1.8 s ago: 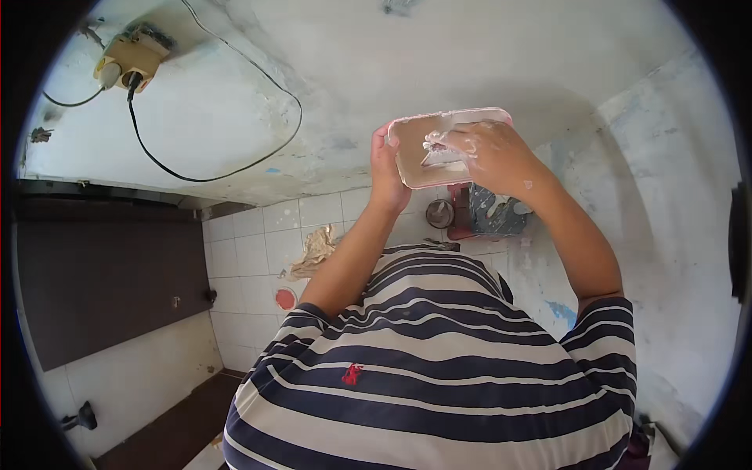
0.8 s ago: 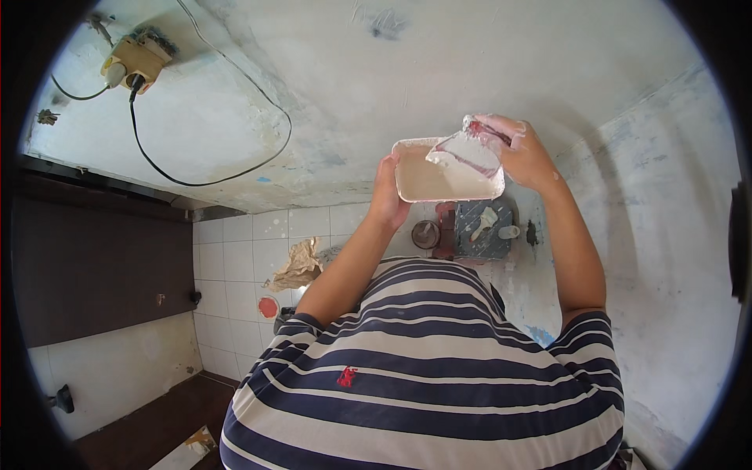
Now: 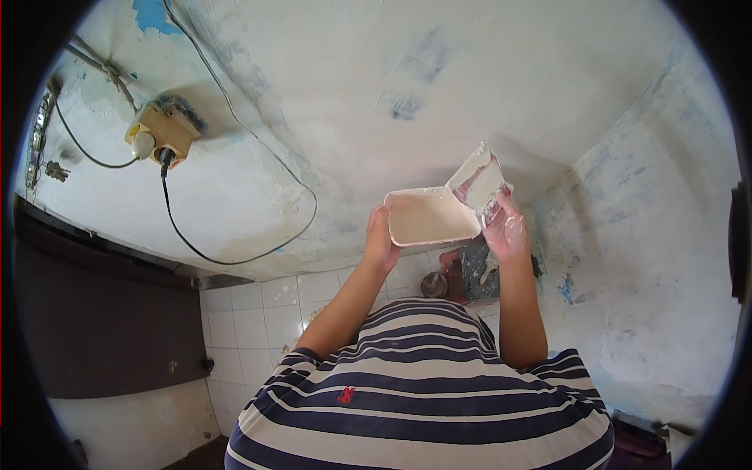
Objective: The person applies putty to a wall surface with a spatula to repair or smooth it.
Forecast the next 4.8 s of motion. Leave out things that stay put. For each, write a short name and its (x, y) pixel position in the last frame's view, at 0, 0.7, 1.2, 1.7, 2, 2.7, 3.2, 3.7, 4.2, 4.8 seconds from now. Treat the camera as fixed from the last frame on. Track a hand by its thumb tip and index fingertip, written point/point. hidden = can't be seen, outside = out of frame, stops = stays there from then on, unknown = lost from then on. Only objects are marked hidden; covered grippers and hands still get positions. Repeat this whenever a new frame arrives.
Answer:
pink rectangular putty tray: (434, 216) (392, 232) (383, 242) (369, 246) (364, 243) (359, 246) (355, 243) (359, 242) (357, 243) (352, 249)
wide red putty spatula: (481, 183) (431, 85) (464, 64) (444, 106) (402, 141) (388, 163) (402, 136) (443, 114) (444, 97) (450, 95)
left hand: (383, 206)/(402, 202) (345, 223)/(365, 218) (341, 232)/(352, 231) (325, 236)/(348, 232) (323, 234)/(341, 231) (316, 238)/(339, 232) (312, 237)/(334, 230) (317, 235)/(339, 229) (313, 237)/(335, 230) (311, 245)/(332, 238)
right hand: (498, 194)/(494, 181) (415, 105)/(414, 76) (451, 95)/(453, 63) (433, 147)/(428, 118) (391, 161)/(383, 140) (382, 189)/(370, 172) (392, 161)/(380, 139) (429, 136)/(426, 111) (434, 125)/(438, 98) (423, 132)/(423, 108)

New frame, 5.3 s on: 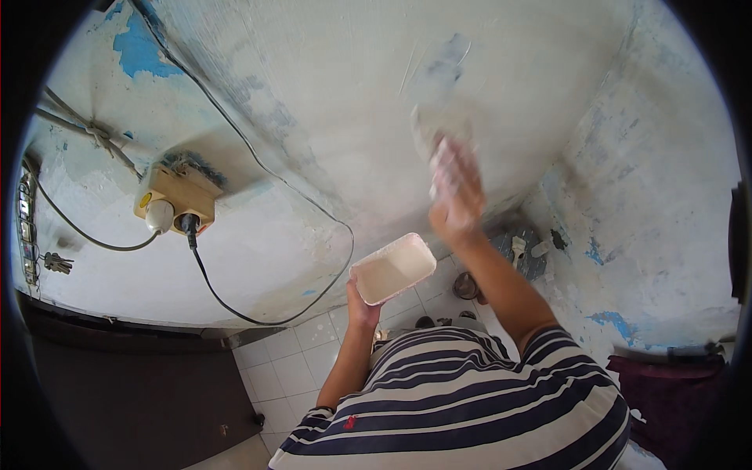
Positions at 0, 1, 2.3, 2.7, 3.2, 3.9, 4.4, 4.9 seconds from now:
pink rectangular putty tray: (394, 269) (394, 267) (397, 264) (398, 264) (400, 267) (404, 272) (407, 271) (416, 269)
wide red putty spatula: (445, 142) (429, 192) (417, 175) (452, 110) (489, 95) (446, 112) (473, 177) (436, 158)
left hand: (353, 275)/(373, 263) (353, 273)/(373, 262) (356, 267)/(377, 256) (357, 267)/(379, 256) (360, 271)/(379, 259) (362, 278)/(382, 267) (368, 275)/(386, 265) (376, 271)/(396, 261)
right hand: (445, 180)/(432, 160) (426, 219)/(419, 206) (425, 193)/(413, 180) (449, 137)/(440, 118) (474, 140)/(466, 117) (443, 154)/(432, 137) (476, 204)/(470, 186) (450, 182)/(440, 159)

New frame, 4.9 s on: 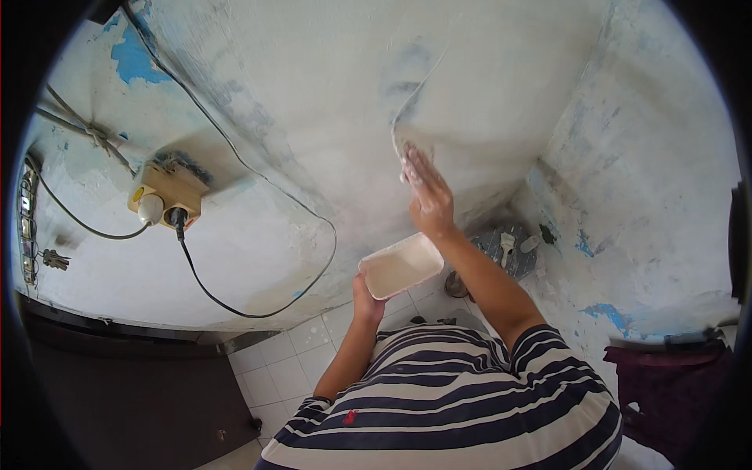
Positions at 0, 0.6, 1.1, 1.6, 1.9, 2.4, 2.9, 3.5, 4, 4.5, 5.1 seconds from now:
wide red putty spatula: (412, 153) (383, 153) (394, 132) (457, 51) (374, 180) (408, 120) (442, 74) (459, 38) (483, 37) (392, 148) (370, 184)
right hand: (427, 176)/(416, 153) (396, 183)/(389, 156) (393, 158)/(386, 135) (453, 97)/(444, 68) (389, 201)/(372, 186) (412, 159)/(400, 129) (443, 120)/(439, 85) (463, 95)/(458, 56) (480, 96)/(475, 70) (422, 173)/(409, 164) (399, 203)/(386, 186)

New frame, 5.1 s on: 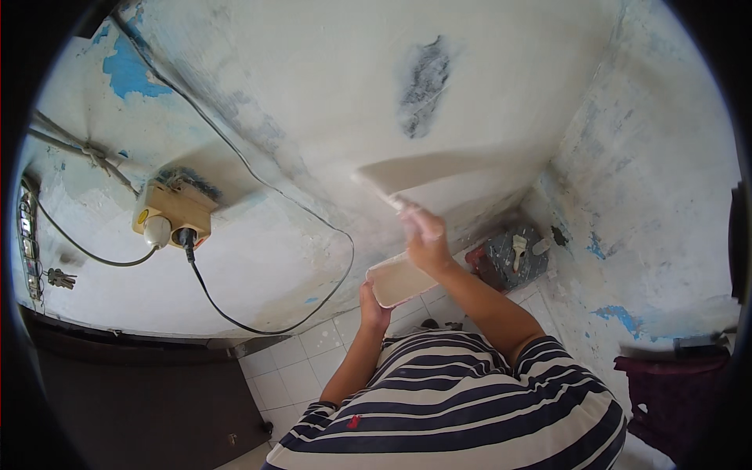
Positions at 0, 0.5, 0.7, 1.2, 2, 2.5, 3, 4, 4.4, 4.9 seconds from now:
wide red putty spatula: (387, 195) (412, 138) (387, 173) (398, 145) (375, 176) (395, 103) (480, 86) (404, 148) (466, 79) (448, 159)
right hand: (416, 214)/(403, 196) (427, 183)/(419, 164) (422, 196)/(412, 182) (428, 183)/(418, 162) (414, 195)/(398, 181) (428, 142)/(406, 120) (496, 120)/(498, 98) (410, 175)/(395, 166) (459, 125)/(448, 106) (449, 185)/(441, 171)

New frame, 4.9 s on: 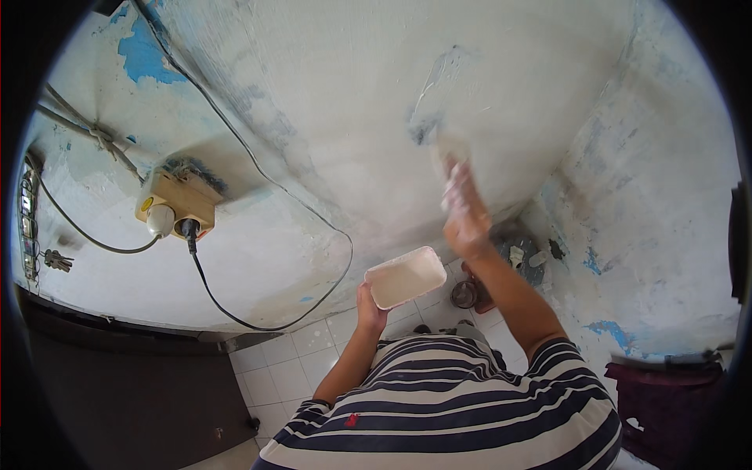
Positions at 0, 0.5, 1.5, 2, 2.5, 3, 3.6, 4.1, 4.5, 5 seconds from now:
wide red putty spatula: (452, 167) (401, 204) (449, 88) (495, 111) (418, 209) (423, 163) (410, 173) (497, 81) (398, 216) (500, 100)
right hand: (451, 193)/(444, 178) (411, 228)/(396, 215) (439, 134)/(427, 112) (490, 156)/(483, 132) (433, 230)/(421, 216) (419, 188)/(403, 175) (409, 195)/(395, 181) (490, 129)/(483, 102) (422, 234)/(404, 218) (496, 141)/(502, 112)

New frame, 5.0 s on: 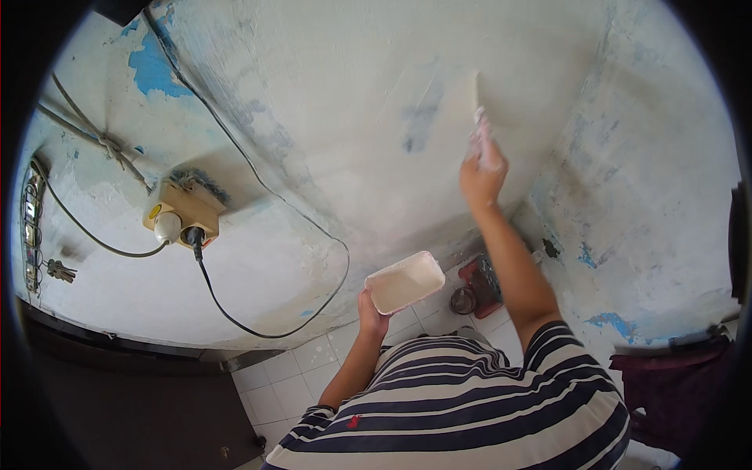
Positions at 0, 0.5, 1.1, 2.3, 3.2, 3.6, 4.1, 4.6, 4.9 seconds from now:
pink rectangular putty tray: (404, 282) (400, 282) (414, 257) (458, 233) (486, 249) (488, 248) (496, 253) (494, 259) (488, 252)
wide red putty spatula: (478, 105) (488, 129) (472, 193) (495, 272) (499, 245) (513, 241) (515, 251) (500, 262) (501, 261)
left hand: (368, 286)/(381, 279) (365, 285)/(378, 279) (371, 261)/(388, 253) (418, 237)/(414, 241) (445, 245)/(445, 243) (447, 244)/(442, 242) (457, 248)/(451, 247) (464, 251)/(450, 254) (452, 251)/(441, 254)
right hand: (477, 144)/(481, 116) (501, 152)/(505, 133) (485, 217)/(482, 202) (519, 282)/(501, 278) (502, 229)/(479, 225) (515, 224)/(493, 224) (496, 236)/(497, 236) (500, 249)/(485, 245) (504, 246)/(489, 242)

